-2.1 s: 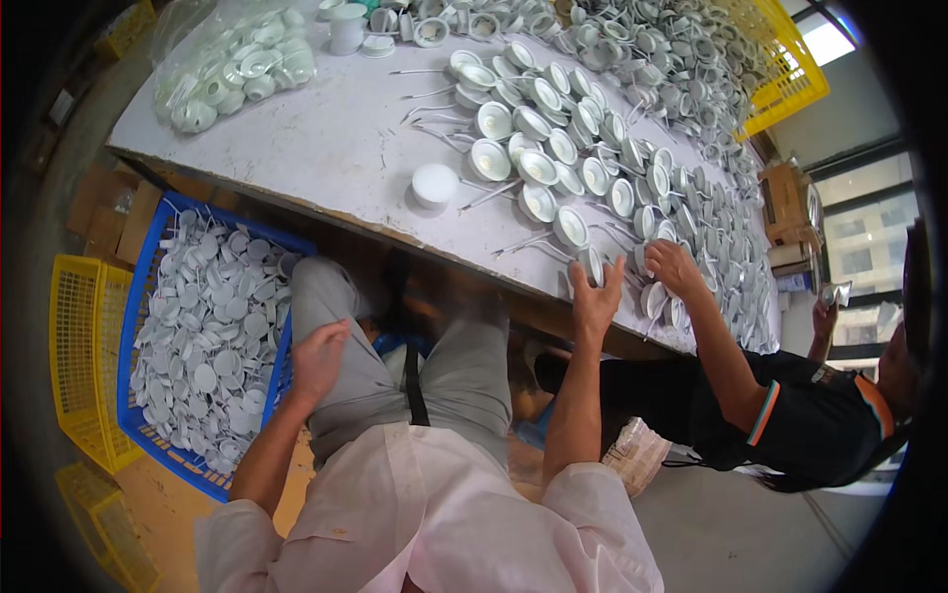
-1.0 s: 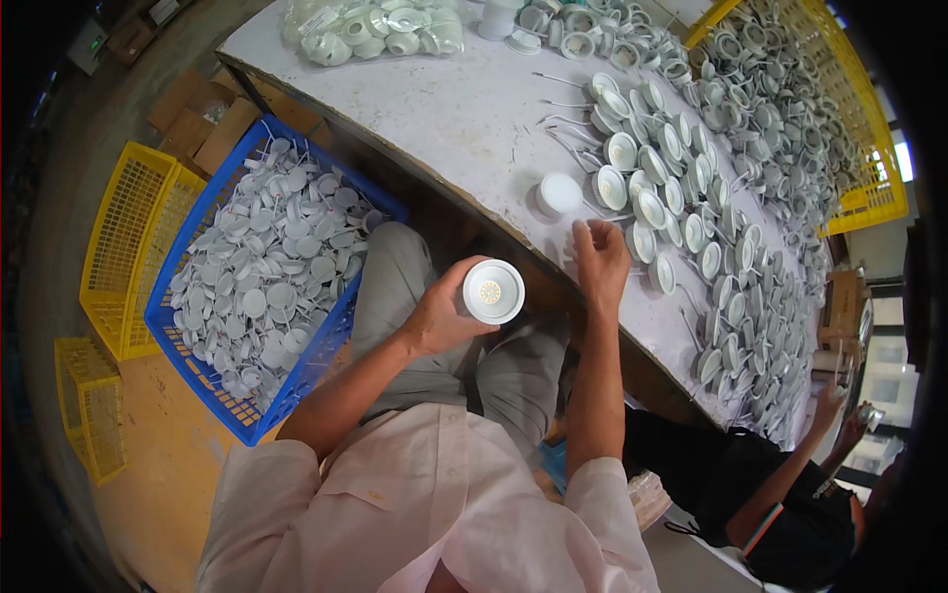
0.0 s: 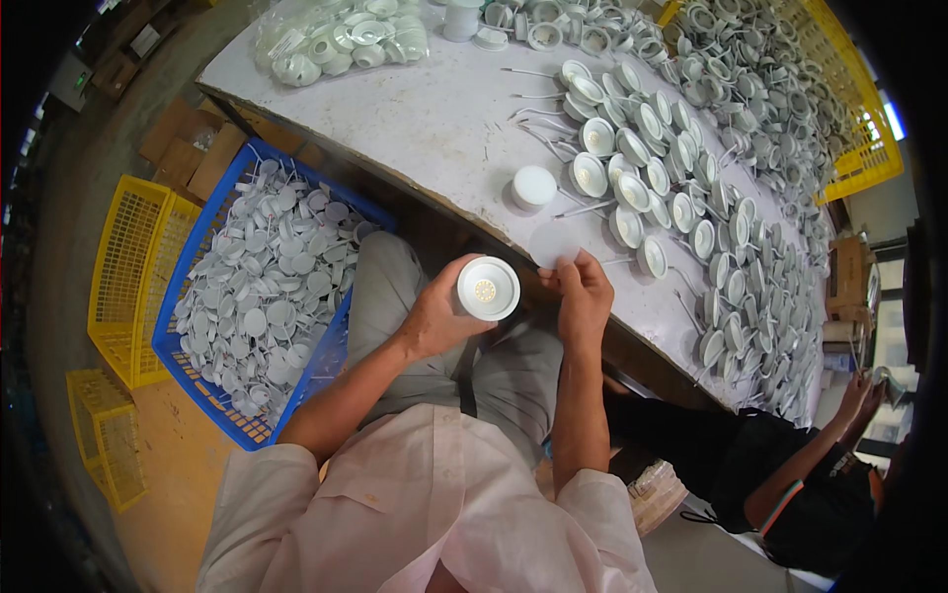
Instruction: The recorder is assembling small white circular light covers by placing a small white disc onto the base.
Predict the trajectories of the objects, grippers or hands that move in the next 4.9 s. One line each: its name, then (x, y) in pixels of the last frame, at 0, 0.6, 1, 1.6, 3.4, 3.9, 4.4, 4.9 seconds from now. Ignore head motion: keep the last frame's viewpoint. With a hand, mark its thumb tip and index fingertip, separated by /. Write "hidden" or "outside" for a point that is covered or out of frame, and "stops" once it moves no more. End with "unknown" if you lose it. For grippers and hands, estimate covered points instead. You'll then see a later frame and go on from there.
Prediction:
white round light base with wire: (487, 288) (502, 296) (500, 299) (460, 299) hidden hidden hidden hidden
white round light base with wire: (652, 256) (652, 256) (652, 256) (652, 256) (438, 294) (438, 310) (447, 303) (489, 285)
thin white disc: (554, 245) (504, 294) (502, 300) (462, 298) hidden hidden hidden hidden
thin white disc: (535, 184) (535, 184) (535, 184) (535, 184) (535, 184) (543, 186) (563, 206) (530, 293)
left hand: (492, 323)/(481, 259) (507, 307)/(500, 267) (500, 299)/(497, 267) (465, 298)/(452, 269) (429, 328)/(431, 265) (434, 342)/(432, 284) (445, 338)/(443, 280) (490, 319)/(485, 258)
right hand: (563, 259)/(560, 250) (518, 328)/(513, 302) (519, 334)/(507, 308) (505, 342)/(507, 315) (483, 297)/(482, 250) (555, 186)/(561, 205) (577, 210)/(575, 217) (546, 306)/(544, 294)

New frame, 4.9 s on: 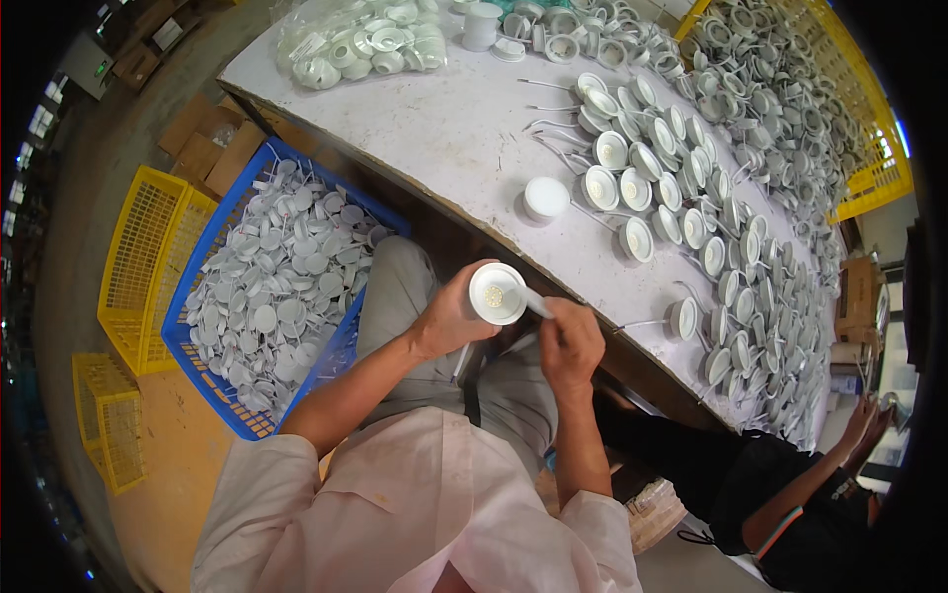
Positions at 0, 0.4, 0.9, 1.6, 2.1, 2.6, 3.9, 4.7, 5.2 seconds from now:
white round light base with wire: (498, 294) (507, 301) (502, 308) (343, 319) hidden hidden hidden hidden hidden
white round light base with wire: (684, 319) (684, 319) (684, 319) (684, 319) (684, 319) (684, 319) (456, 303) (481, 286) (498, 296)
thin white disc: (536, 302) (508, 298) (502, 305) (356, 314) hidden hidden hidden hidden hidden
thin white disc: (547, 196) (547, 196) (547, 196) (547, 196) (547, 196) (547, 196) (548, 195) (559, 253) (499, 293)
left hand: (496, 326)/(494, 266) (507, 324)/(508, 271) (497, 314)/(505, 274) (347, 308)/(343, 297) (270, 413)/(265, 410) (325, 332)/(327, 331) (459, 332)/(456, 286) (491, 320)/(481, 271) (503, 307)/(499, 271)
right hand: (552, 316)/(550, 304) (523, 341)/(520, 311) (514, 341)/(509, 319) (417, 333)/(402, 314) (503, 339)/(494, 323) (667, 321)/(714, 324) (560, 200)/(572, 218) (566, 269)/(570, 263) (515, 333)/(507, 309)

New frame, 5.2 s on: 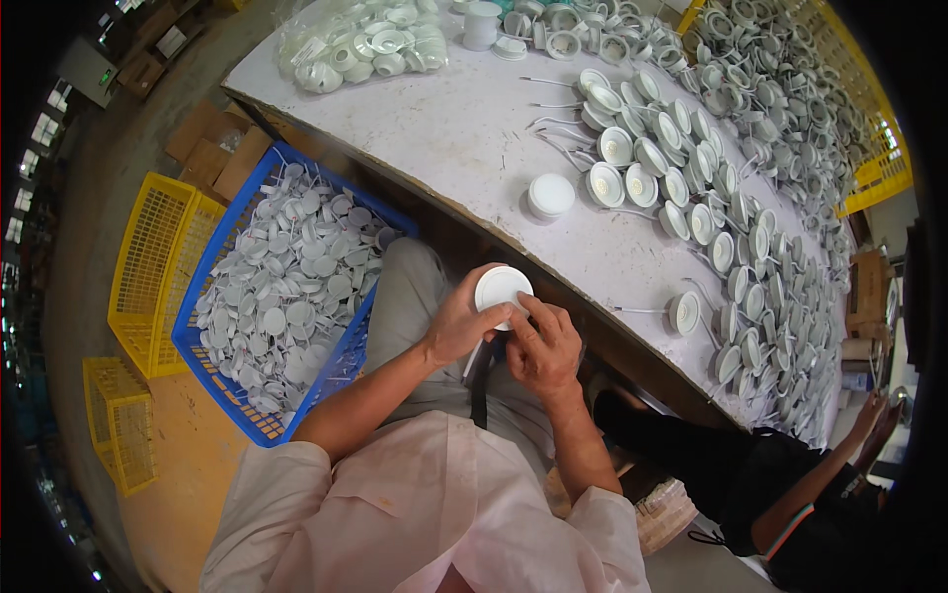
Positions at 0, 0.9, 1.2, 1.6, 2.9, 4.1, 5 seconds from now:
white round light base with wire: (504, 295) (477, 296) (317, 291) (288, 373) hidden hidden hidden
white round light base with wire: (684, 311) (684, 311) (684, 311) (695, 308) (436, 319) (498, 290) (510, 304)
thin white disc: (504, 292) (472, 295) (317, 290) (288, 373) hidden hidden hidden
thin white disc: (551, 193) (551, 193) (551, 193) (551, 193) (555, 193) (566, 276) (514, 301)
left hand: (509, 306)/(505, 270) (473, 298)/(472, 272) (324, 290)/(317, 279) (282, 379)/(281, 376) (436, 354)/(443, 301) (501, 328)/(507, 272) (509, 315)/(515, 277)
right hand: (522, 332)/(512, 308) (504, 342)/(504, 315) (671, 312)/(713, 309) (668, 293)/(711, 289) (574, 193)/(584, 209) (572, 295)/(571, 281) (520, 336)/(519, 314)

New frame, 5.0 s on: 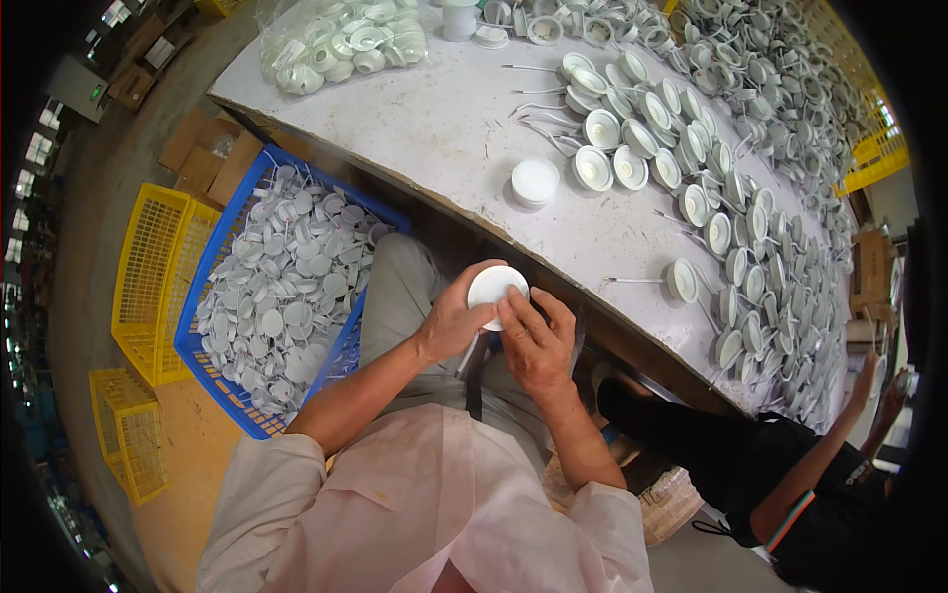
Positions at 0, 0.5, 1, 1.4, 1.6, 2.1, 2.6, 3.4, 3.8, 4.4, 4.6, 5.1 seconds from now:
white round light base with wire: (496, 295) (496, 297) (493, 300) (492, 303) (498, 298) (295, 302) hidden hidden hidden hidden hidden hidden
white round light base with wire: (681, 280) (681, 280) (681, 280) (681, 280) (681, 280) (684, 278) (555, 253) (425, 302) (426, 309) (472, 278) (484, 286) (492, 289)
thin white disc: (496, 292) (493, 296) (488, 300) (485, 302) (492, 298) (294, 300) hidden hidden hidden hidden hidden hidden
thin white disc: (535, 178) (535, 178) (535, 178) (535, 178) (535, 178) (535, 178) (535, 178) (535, 178) (550, 180) (525, 264) (489, 288) (493, 287)
left hand: (496, 306)/(502, 267) (494, 290)/(500, 269) (493, 292)/(502, 272) (492, 293)/(500, 273) (492, 296)/(500, 273) (299, 309)/(294, 295) (324, 326)/(321, 311) (438, 337)/(441, 278) (439, 346)/(443, 285) (482, 313)/(485, 252) (490, 308)/(501, 262) (496, 297)/(503, 262)
right hand: (509, 327)/(506, 305) (509, 330)/(501, 310) (507, 333)/(499, 315) (506, 334)/(495, 317) (513, 336)/(506, 315) (667, 281)/(710, 278) (548, 276)/(592, 237) (551, 189)/(583, 174) (573, 183)/(577, 192) (547, 287)/(550, 264) (529, 313)/(514, 288) (507, 325)/(502, 296)

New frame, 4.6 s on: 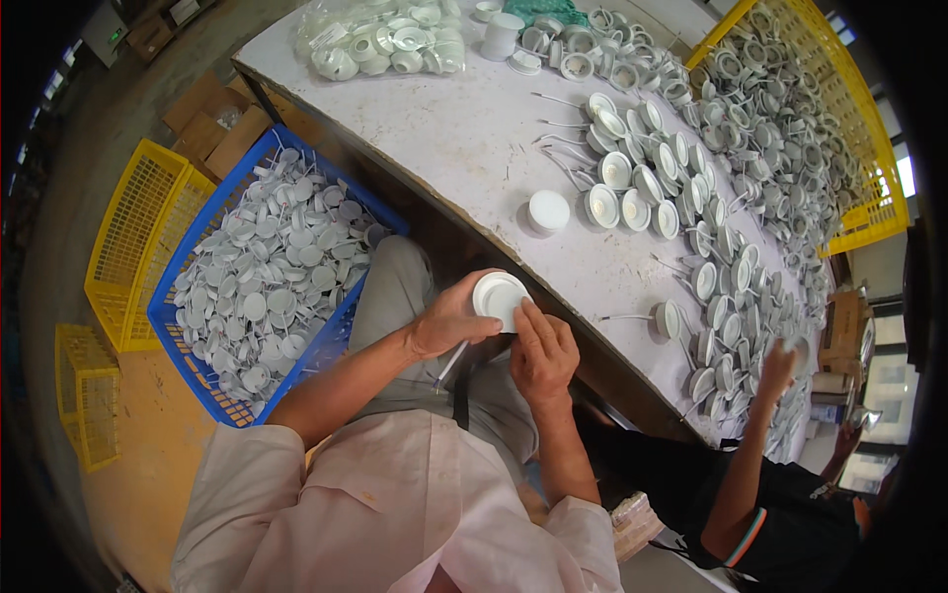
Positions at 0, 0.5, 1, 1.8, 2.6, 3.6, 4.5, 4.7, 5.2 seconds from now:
white round light base with wire: (501, 301) (509, 306) (507, 313) (296, 289) hidden hidden hidden hidden hidden
white round light base with wire: (667, 320) (667, 320) (667, 320) (670, 322) (536, 283) (431, 315) (438, 322) (439, 324) (480, 325)
thin white disc: (505, 304) (507, 304) (505, 311) (296, 288) hidden hidden hidden hidden hidden
thin white disc: (548, 209) (548, 209) (548, 209) (548, 209) (548, 209) (555, 211) (555, 215) (562, 224) (588, 274)
left hand: (498, 323)/(509, 281) (503, 313)/(510, 281) (501, 309)/(510, 283) (302, 290)/(292, 278) (331, 318)/(329, 289) (430, 347)/(435, 297) (437, 353)/(442, 307) (438, 356)/(442, 308) (483, 357)/(484, 310)
right hand: (529, 333)/(523, 307) (507, 342)/(510, 313) (507, 343)/(509, 322) (657, 321)/(695, 322) (522, 301)/(564, 263) (563, 212)/(572, 230) (571, 221)/(569, 230) (575, 227)/(570, 230) (588, 283)/(590, 274)

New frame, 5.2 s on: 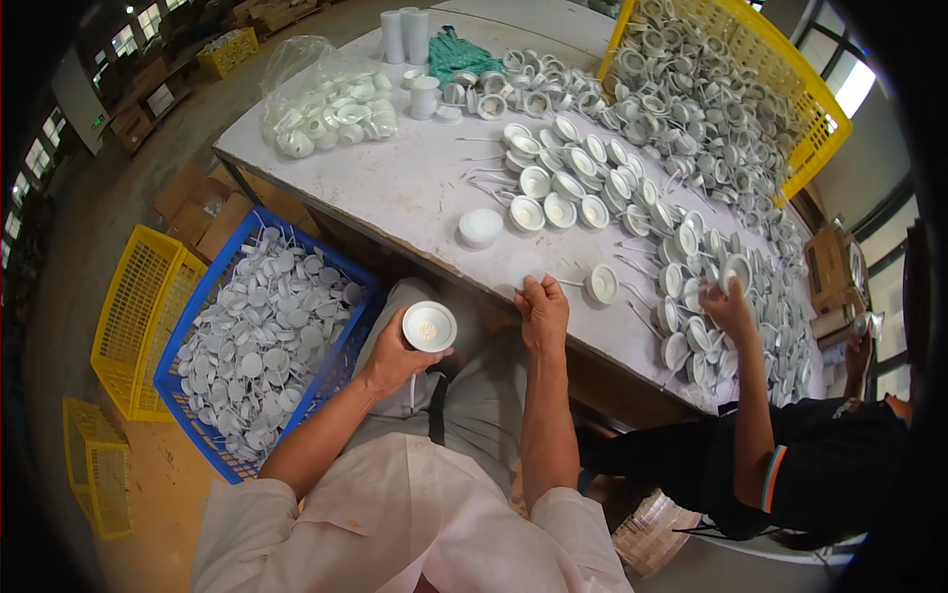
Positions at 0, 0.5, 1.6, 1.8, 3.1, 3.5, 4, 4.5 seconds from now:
white round light base with wire: (430, 326) (479, 319) (475, 330) (466, 328) (465, 319) (440, 309) (297, 321) hidden
thin white disc: (524, 271) (545, 315) (477, 333) (468, 331) (462, 314) (440, 304) (297, 320) hidden
left hand: (439, 356)/(434, 316) (490, 348)/(482, 299) (476, 363)/(481, 303) (466, 361)/(473, 302) (462, 318)/(468, 298) (447, 325)/(447, 293) (287, 311)/(290, 313) (227, 375)/(213, 377)
right hand: (527, 279)/(529, 273) (552, 326)/(550, 312) (500, 357)/(485, 336) (489, 357)/(476, 335) (477, 342)/(468, 328) (476, 339)/(465, 319) (583, 335)/(600, 326) (605, 298)/(630, 282)

